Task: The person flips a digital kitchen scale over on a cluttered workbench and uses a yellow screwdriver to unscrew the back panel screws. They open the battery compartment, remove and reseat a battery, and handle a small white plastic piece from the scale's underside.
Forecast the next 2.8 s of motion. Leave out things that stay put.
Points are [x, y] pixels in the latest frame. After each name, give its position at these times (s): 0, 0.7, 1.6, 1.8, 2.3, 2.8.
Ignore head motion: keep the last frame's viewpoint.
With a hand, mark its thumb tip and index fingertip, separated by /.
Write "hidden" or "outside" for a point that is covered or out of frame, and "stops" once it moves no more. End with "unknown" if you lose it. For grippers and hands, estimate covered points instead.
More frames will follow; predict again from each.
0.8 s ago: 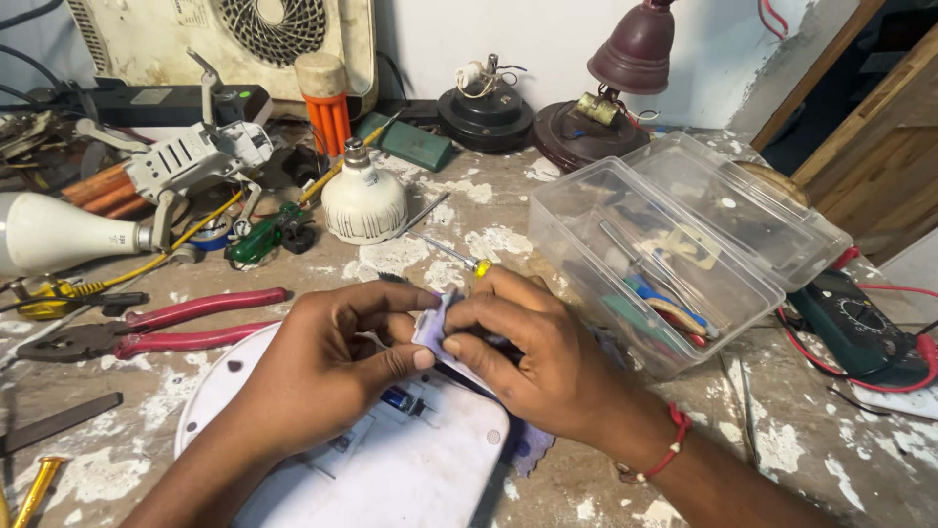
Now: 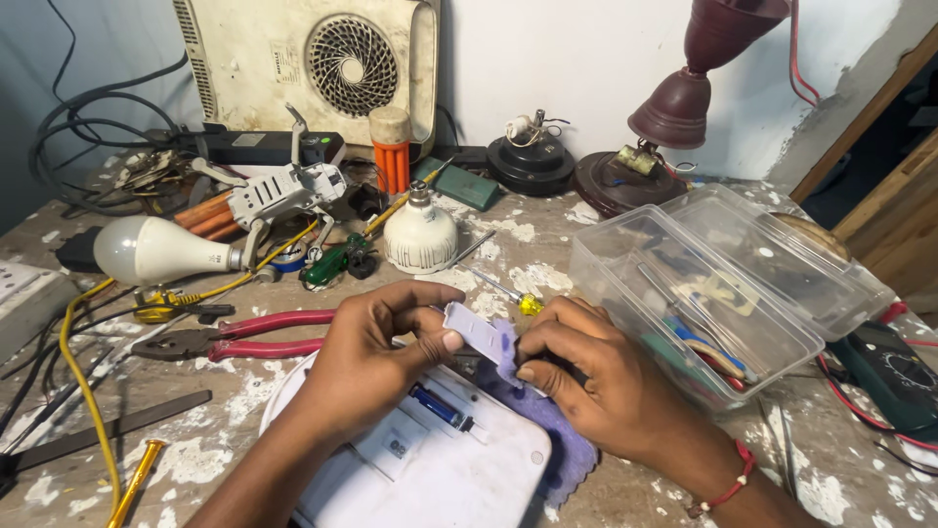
small white plastic battery cover: [475, 333] [480, 338] [483, 337] [489, 362] [469, 325] [467, 323]
purple cloth: [542, 411] [537, 414] [531, 391] [497, 357] [527, 385] [533, 388]
left hand: [458, 343]/[461, 305] [462, 347]/[465, 307] [458, 351]/[463, 304] [486, 384]/[491, 342] [443, 341]/[445, 291] [441, 341]/[442, 292]
right hand: [517, 377]/[524, 358] [506, 354]/[515, 344] [530, 348]/[529, 329] [499, 358]/[506, 345] [530, 356]/[535, 343] [527, 346]/[534, 338]

